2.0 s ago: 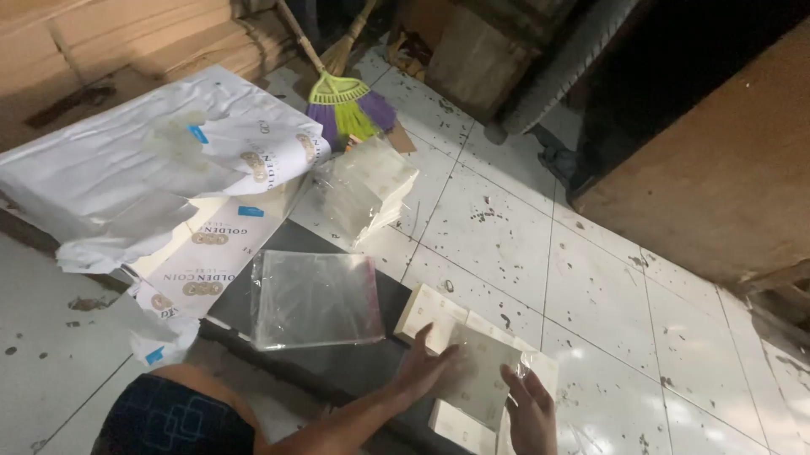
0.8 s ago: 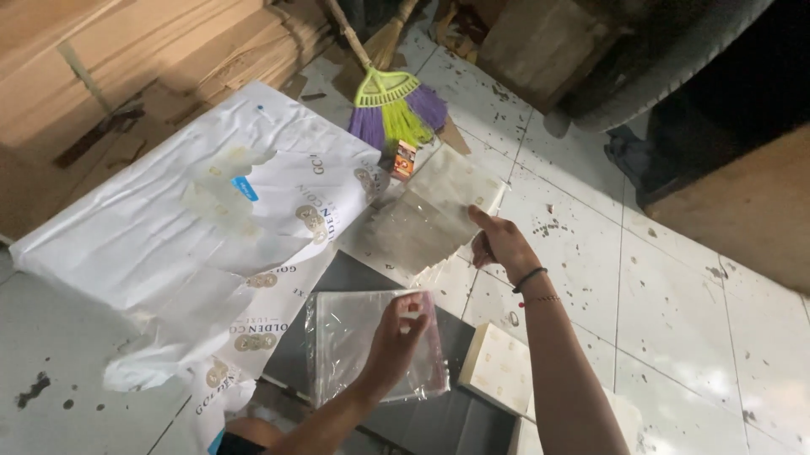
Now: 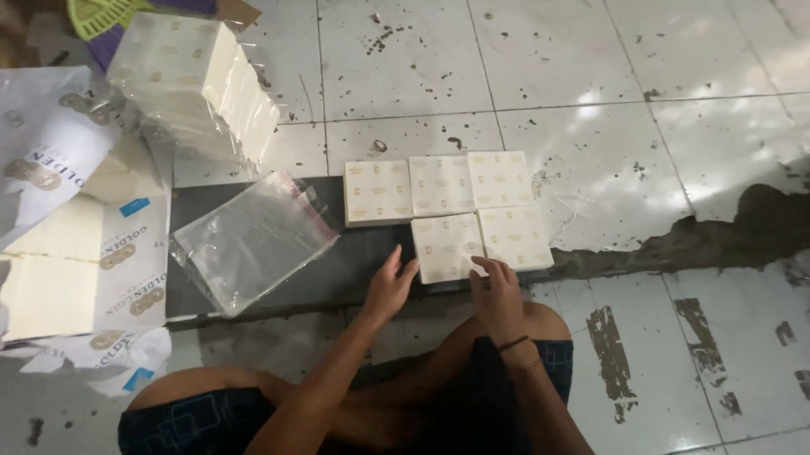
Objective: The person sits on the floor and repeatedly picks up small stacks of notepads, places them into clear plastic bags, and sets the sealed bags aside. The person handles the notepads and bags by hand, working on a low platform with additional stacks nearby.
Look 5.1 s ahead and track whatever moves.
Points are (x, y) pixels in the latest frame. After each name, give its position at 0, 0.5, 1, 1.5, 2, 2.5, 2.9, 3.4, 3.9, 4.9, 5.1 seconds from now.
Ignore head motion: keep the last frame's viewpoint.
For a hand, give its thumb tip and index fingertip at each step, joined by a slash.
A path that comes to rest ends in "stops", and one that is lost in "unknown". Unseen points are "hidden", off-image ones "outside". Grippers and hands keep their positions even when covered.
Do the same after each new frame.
clear plastic bag: (253, 243) (253, 243) (261, 242) (279, 233) (280, 235) (287, 157) (301, 228) (313, 245) stops
left hand: (420, 262)/(399, 249) (339, 263)/(316, 230) (306, 269)/(282, 241) (305, 270)/(276, 242) (306, 275)/(277, 245) (308, 267)/(281, 242) (330, 272)/(316, 254) (372, 263)/(350, 248) (450, 239)/(426, 256) (450, 253)/(427, 245) (441, 271)/(426, 245)
right hand: (474, 272)/(473, 257) (385, 264)/(383, 244) (318, 219)/(323, 211) (340, 197)/(339, 202) (328, 208)/(339, 196) (313, 173)/(310, 168) (361, 260)/(363, 260) (472, 303)/(479, 294) (477, 290)/(478, 285) (487, 301)/(494, 278) (465, 281)/(504, 227)

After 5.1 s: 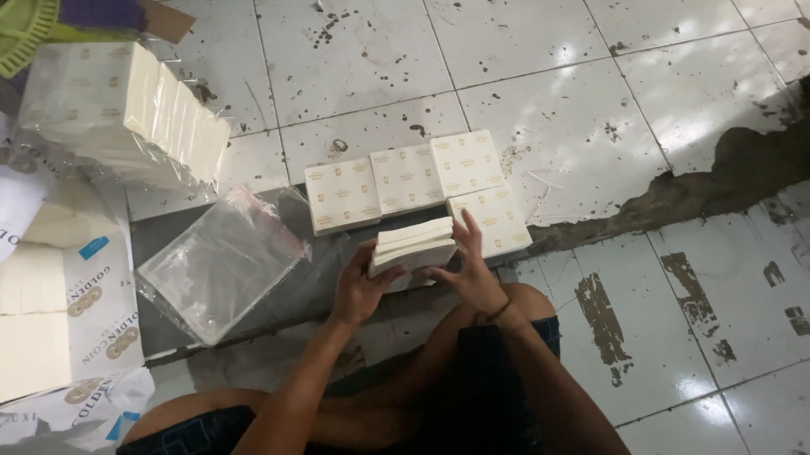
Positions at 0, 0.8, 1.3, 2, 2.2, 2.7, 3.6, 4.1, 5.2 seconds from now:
left hand: (403, 265)/(385, 240) (395, 265)/(374, 233) (403, 256)/(379, 242) (394, 256)/(386, 244) (394, 260)/(381, 242) (396, 261)/(379, 245) (390, 263)/(378, 240) (401, 266)/(388, 251) (372, 267)/(364, 247)
right hand: (427, 272)/(461, 211) (416, 258)/(428, 227) (410, 256)/(417, 230) (398, 290)/(395, 229) (407, 282)/(397, 229) (421, 262)/(421, 221) (410, 258)/(405, 230) (419, 265)/(406, 239) (396, 257)/(408, 233)

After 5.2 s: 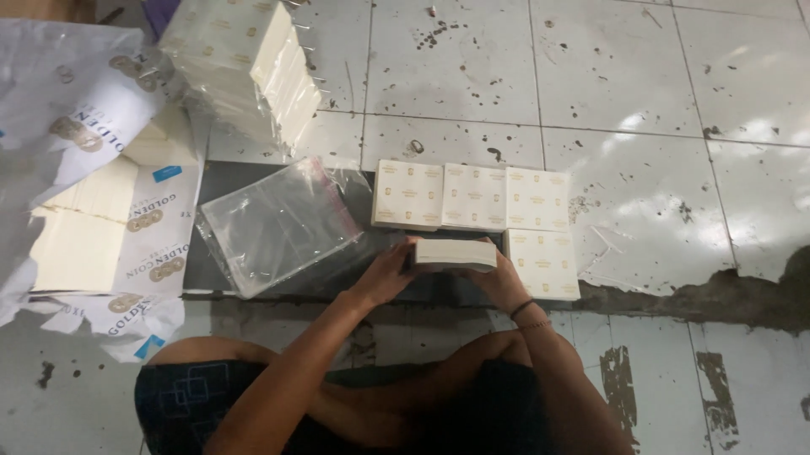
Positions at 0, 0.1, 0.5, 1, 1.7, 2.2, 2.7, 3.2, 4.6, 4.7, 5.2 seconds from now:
stack of cream notepads with gold print: (456, 255) (456, 258) (445, 279) (443, 285) (433, 271) (450, 280) (448, 285) (448, 293) (444, 305) (444, 304) (437, 306)
clear plastic bag: (329, 234) (329, 234) (329, 234) (329, 234) (329, 234) (328, 235) (328, 236) (307, 224) (320, 237) stops
left hand: (426, 272)/(424, 250) (431, 273)/(427, 253) (436, 309)/(424, 262) (428, 288)/(417, 257) (396, 286)/(402, 260) (344, 256)/(342, 241) (359, 280)/(342, 247) (332, 259)/(319, 261) (371, 277)/(353, 239) (362, 260)/(355, 240) (348, 263)/(338, 247)
right hand: (452, 269)/(468, 250) (453, 270)/(467, 250) (453, 308)/(447, 283) (468, 285)/(463, 262) (449, 288)/(447, 277) (463, 298)/(461, 285) (462, 302)/(459, 291) (463, 310)/(459, 298) (461, 323)/(457, 311) (461, 323)/(457, 307) (453, 322)/(450, 310)

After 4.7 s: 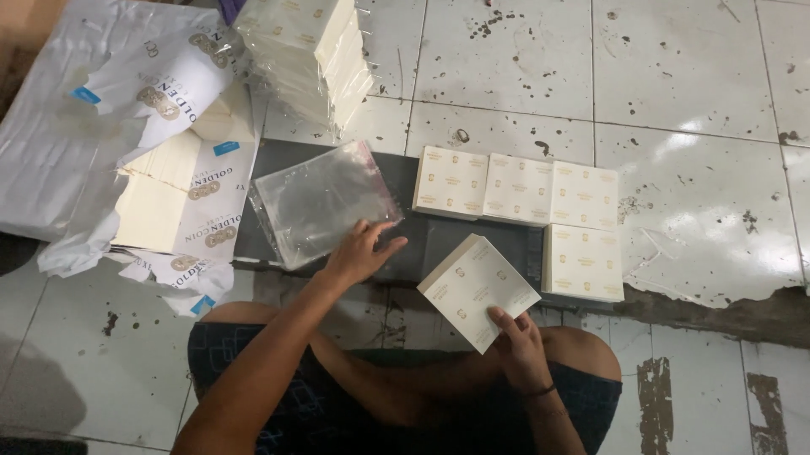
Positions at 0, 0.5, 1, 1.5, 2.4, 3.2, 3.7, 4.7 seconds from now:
stack of cream notepads with gold print: (480, 292) (472, 293) (462, 291) (425, 305) (437, 291) (439, 292) (458, 276) (449, 274)
clear plastic bag: (361, 217) (360, 216) (353, 214) (359, 221) (371, 234) (387, 241) (424, 239) (439, 251)
left hand: (401, 242)/(394, 223) (385, 245)/(377, 229) (379, 241)/(376, 243) (391, 253)/(386, 252) (401, 274)/(396, 274) (437, 296)/(433, 296) (428, 274)/(368, 238) (442, 266)/(430, 271)
right hand: (496, 311)/(492, 297) (488, 310)/(485, 298) (481, 309)/(479, 298) (438, 309)/(438, 304) (448, 301)/(445, 298) (441, 308)/(444, 297) (466, 302)/(465, 282) (466, 307)/(464, 281)

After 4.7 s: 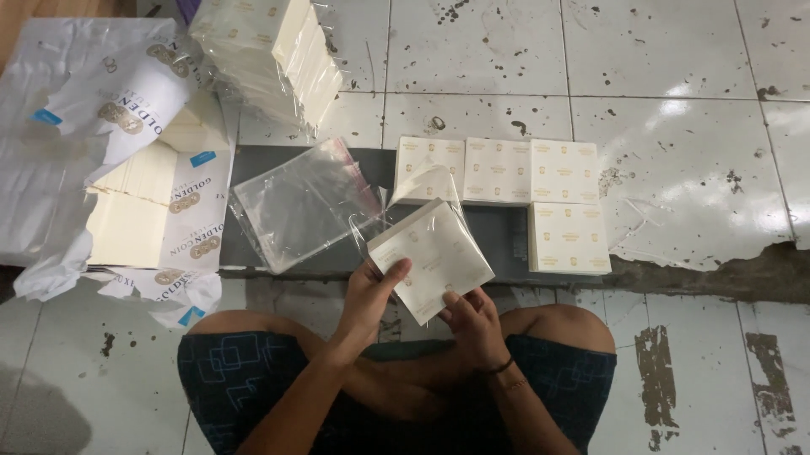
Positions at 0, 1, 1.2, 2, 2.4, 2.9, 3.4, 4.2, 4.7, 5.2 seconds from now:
stack of cream notepads with gold print: (430, 260) (434, 273) (425, 274) (463, 234) (469, 238) (472, 238) (465, 229) (470, 231) (479, 230) (465, 230)
clear plastic bag: (415, 238) (432, 265) (423, 269) (459, 228) (470, 229) (471, 235) (463, 223) (471, 225) (477, 227) (467, 224)
left hand: (418, 252)/(409, 259) (357, 218)/(374, 206) (417, 276)/(410, 264) (437, 254)/(423, 207) (453, 257)/(443, 224) (456, 252)/(453, 223) (461, 254)/(435, 213) (457, 246)/(455, 214) (459, 254)/(442, 193) (457, 243)/(445, 222)
right hand: (451, 292)/(449, 267) (465, 301)/(458, 273) (453, 292)/(443, 262) (474, 256)/(483, 235) (491, 259)/(497, 218) (512, 227)/(499, 224) (479, 265)/(503, 209) (511, 242)/(509, 219) (529, 224)/(523, 235) (503, 237)/(514, 201)

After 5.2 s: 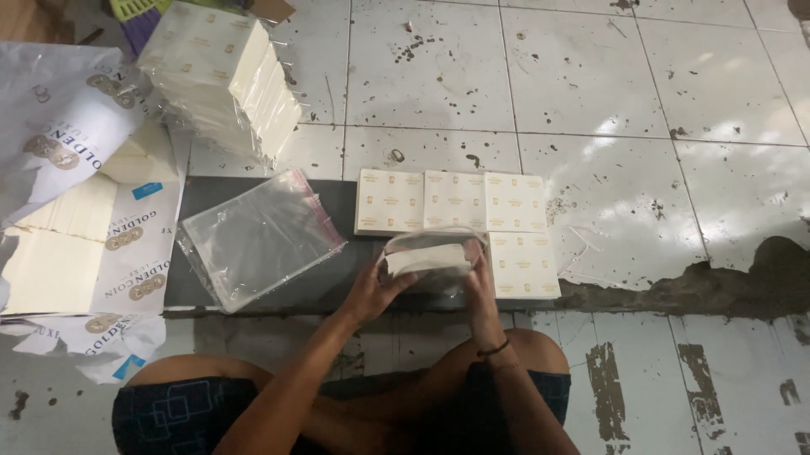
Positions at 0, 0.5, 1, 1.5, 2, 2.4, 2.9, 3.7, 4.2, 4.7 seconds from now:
stack of cream notepads with gold print: (429, 262) (424, 266) (427, 288) (329, 279) (291, 264) (291, 265) (291, 265) (303, 266) (399, 250) (404, 254)
clear plastic bag: (430, 255) (425, 260) (426, 282) (323, 271) (286, 256) (288, 259) (287, 261) (297, 258) (399, 241) (403, 248)
left hand: (422, 275)/(409, 254) (418, 281)/(405, 263) (415, 252)/(406, 258) (302, 246)/(292, 256) (253, 233)/(236, 233) (268, 317)/(263, 322) (244, 287)/(239, 294) (280, 261)/(268, 271) (367, 265)/(355, 243) (382, 257)/(370, 238)
right hand: (466, 268)/(474, 233) (444, 284)/(452, 249) (453, 267)/(452, 265) (355, 243)/(364, 258) (321, 240)/(341, 237) (335, 296)/(345, 295) (345, 272)/(353, 267) (309, 265)/(331, 245) (433, 267)/(447, 265) (423, 270)/(435, 225)

